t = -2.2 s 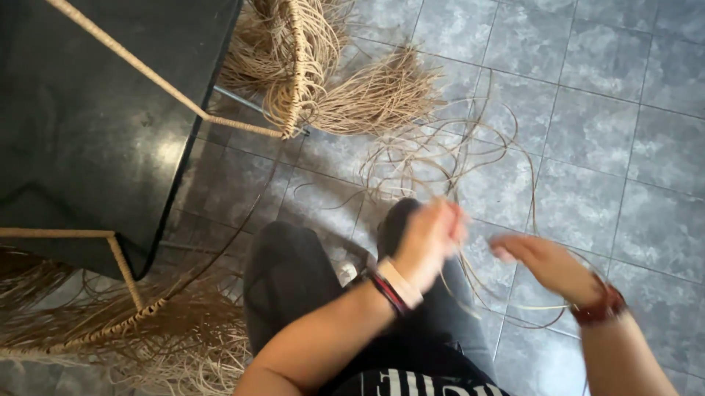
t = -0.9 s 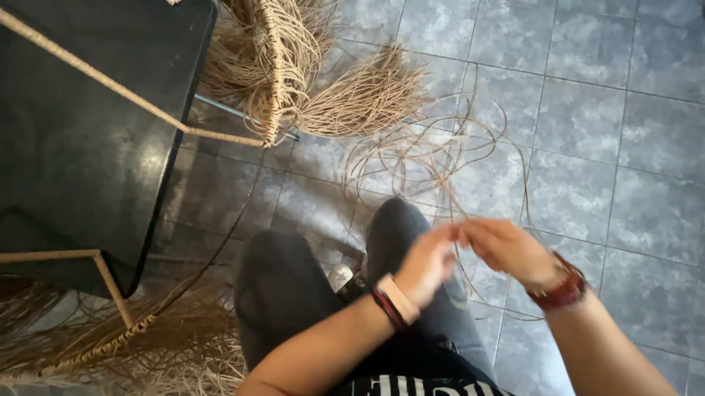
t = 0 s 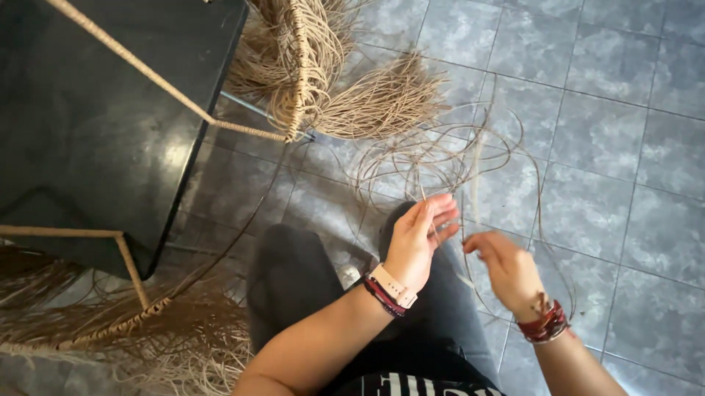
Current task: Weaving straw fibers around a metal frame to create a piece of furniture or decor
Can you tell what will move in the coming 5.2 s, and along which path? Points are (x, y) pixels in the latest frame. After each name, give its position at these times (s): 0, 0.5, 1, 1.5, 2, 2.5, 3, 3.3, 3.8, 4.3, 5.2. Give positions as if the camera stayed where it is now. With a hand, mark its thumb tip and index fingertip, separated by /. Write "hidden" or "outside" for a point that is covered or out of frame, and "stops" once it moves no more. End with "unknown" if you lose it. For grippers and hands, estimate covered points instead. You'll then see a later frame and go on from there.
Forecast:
long tan straw strand: (463, 233) (443, 242) (462, 274) (361, 299) (308, 339) (276, 308) (265, 309) (255, 307) (232, 302) (256, 273) (246, 260)
left hand: (431, 202)/(447, 195) (424, 198)/(438, 208) (470, 295)/(474, 240) (360, 334)/(331, 265) (291, 332)/(275, 295) (266, 320)/(267, 324) (245, 329)/(247, 330) (213, 337)/(218, 344) (175, 340)/(178, 315) (256, 275)/(229, 268) (233, 244)/(246, 250)
right hand: (479, 244)/(463, 247) (468, 267)/(448, 278) (472, 276)/(469, 284) (384, 296)/(400, 288) (304, 312)/(312, 301) (284, 301)/(291, 297) (282, 298)/(290, 299) (296, 281)/(299, 283) (278, 270)/(285, 267) (226, 247)/(234, 245) (245, 269)/(226, 258)

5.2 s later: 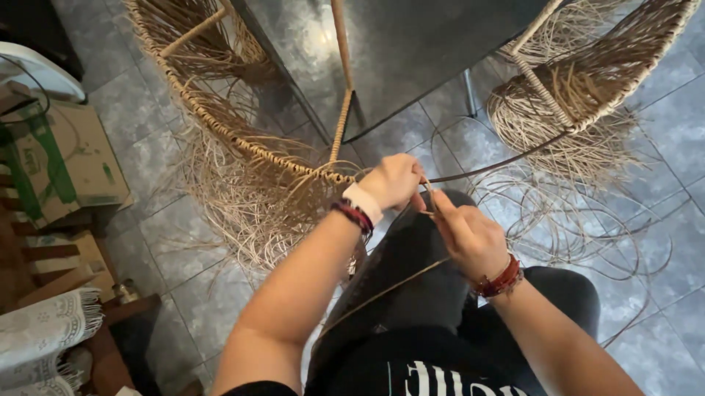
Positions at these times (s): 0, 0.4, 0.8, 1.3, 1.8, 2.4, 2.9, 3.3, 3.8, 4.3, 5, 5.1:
long tan straw strand: (430, 204) (431, 197) (419, 206) (402, 216) (397, 230) (385, 227) (378, 223) (376, 219) (377, 215) (369, 211) (375, 195) (374, 195)
left hand: (420, 177)/(421, 189) (416, 181)/(425, 179) (419, 234)/(422, 214) (394, 239)/(400, 231) (406, 300)/(402, 314) (392, 272)/(389, 294) (380, 298)/(368, 309) (383, 249)/(381, 264) (387, 236)/(386, 254) (369, 223)/(364, 219) (353, 126)/(355, 130) (352, 120)/(350, 128)
right hand: (436, 214)/(434, 194) (444, 219)/(424, 200) (429, 223)/(415, 222) (412, 221)/(410, 219) (403, 218)/(399, 218) (390, 218)/(383, 226) (386, 218)/(379, 220) (384, 217)/(378, 217) (385, 216)/(377, 215) (381, 222)/(366, 229) (391, 235)/(383, 243) (389, 239)/(382, 247)

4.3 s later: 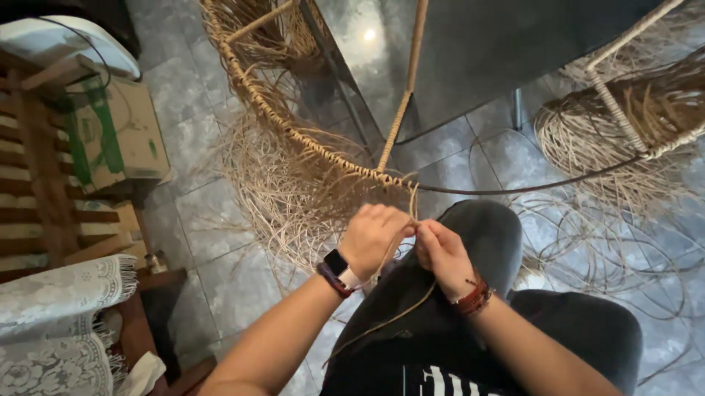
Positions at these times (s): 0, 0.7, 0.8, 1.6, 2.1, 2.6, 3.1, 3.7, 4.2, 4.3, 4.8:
long tan straw strand: (413, 216) (423, 200) (421, 199) (418, 222) (425, 217) (415, 245) hidden hidden hidden hidden hidden
left hand: (414, 228)/(409, 223) (411, 129)/(411, 132) (411, 122)/(407, 130) (418, 253)/(418, 272) (441, 249)/(435, 265) (420, 225)/(422, 217) (389, 250)/(402, 236) (680, 274)/(683, 281) (647, 292)/(645, 294) (635, 289)/(635, 291) (645, 281)/(614, 297)
right hand: (423, 228)/(407, 233) (433, 243)/(423, 249) (430, 246)/(421, 253) (430, 278)/(442, 283) (428, 197)/(424, 190) (422, 191)/(415, 179) (417, 191)/(404, 169) (644, 258)/(654, 238) (553, 292)/(552, 298) (548, 289)/(545, 297) (687, 288)/(690, 286)

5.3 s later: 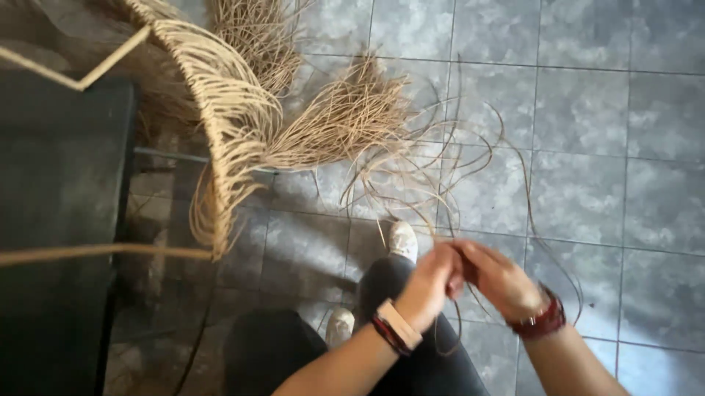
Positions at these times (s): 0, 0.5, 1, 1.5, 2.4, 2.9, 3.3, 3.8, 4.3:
long tan straw strand: (454, 297) (477, 321) (468, 365) (484, 356) (509, 378) (479, 310) (465, 341) (456, 314) (457, 371)
left hand: (442, 246)/(455, 282) (428, 253)/(436, 255) (404, 295)/(419, 313) (436, 302)/(436, 279) outside (506, 393)/outside (420, 289)/(433, 308) (451, 355)/(458, 324) outside/(492, 394)
right hand: (469, 247)/(447, 243) (501, 350)/(514, 379) (509, 347)/(484, 359) (533, 383)/outside (484, 304)/(456, 311) (500, 314)/(462, 308) (518, 359)/(497, 371) (472, 319)/(454, 337) (455, 387)/outside

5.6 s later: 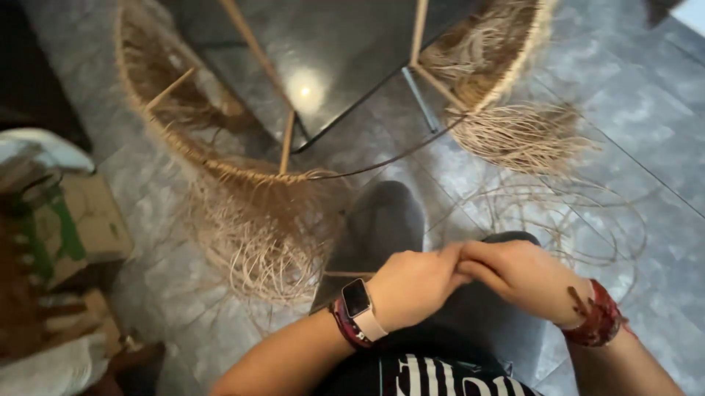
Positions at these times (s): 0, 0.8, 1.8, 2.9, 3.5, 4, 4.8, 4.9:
long tan straw strand: (457, 271) (390, 241) (379, 234) (366, 186) (388, 185) (375, 184) (376, 208) (376, 211)
left hand: (470, 277)/(456, 256) (381, 260)/(371, 208) (345, 237)/(330, 243) (364, 190)/(359, 175) (380, 170)/(380, 182) (376, 200)/(375, 192) (381, 250)/(381, 264) (384, 262)/(388, 270)
right hand: (461, 269)/(461, 271) (414, 245)/(423, 247) (431, 242)/(428, 247) (367, 175)/(374, 173) (387, 203)/(392, 199) (387, 202)/(383, 208) (377, 198)/(378, 199) (376, 201)/(375, 202)

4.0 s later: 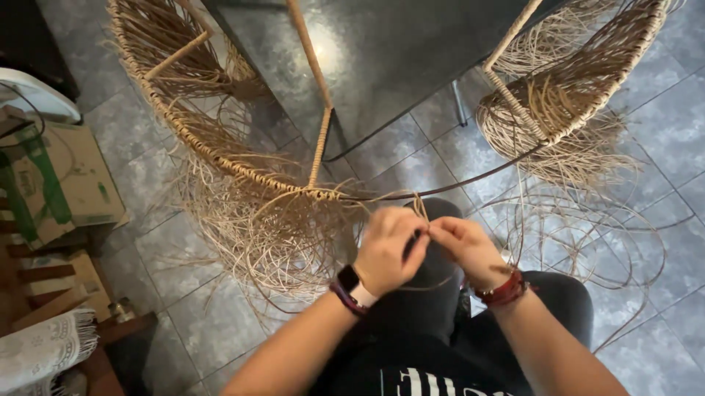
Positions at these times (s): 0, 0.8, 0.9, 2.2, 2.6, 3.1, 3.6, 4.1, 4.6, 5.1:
long tan straw strand: (421, 211) (415, 235) (414, 239) (383, 240) (375, 227) (370, 229) (354, 215) (366, 215) (367, 215) (365, 225)
left hand: (425, 237)/(425, 227) (415, 285)/(414, 299) (419, 300)/(421, 307) (390, 311)/(380, 323) (386, 257)/(385, 271) (383, 274)/(375, 270) (347, 222)/(344, 214) (332, 164)/(335, 191) (306, 125)/(311, 151) (355, 250)/(350, 279)
right hand: (428, 229)/(422, 235) (418, 225)/(419, 226) (415, 227)/(415, 228) (390, 228)/(382, 231) (385, 228)/(377, 233) (376, 230)/(371, 237) (360, 230)/(351, 238) (380, 228)/(374, 225) (382, 248)/(375, 254) (384, 283)/(379, 279)

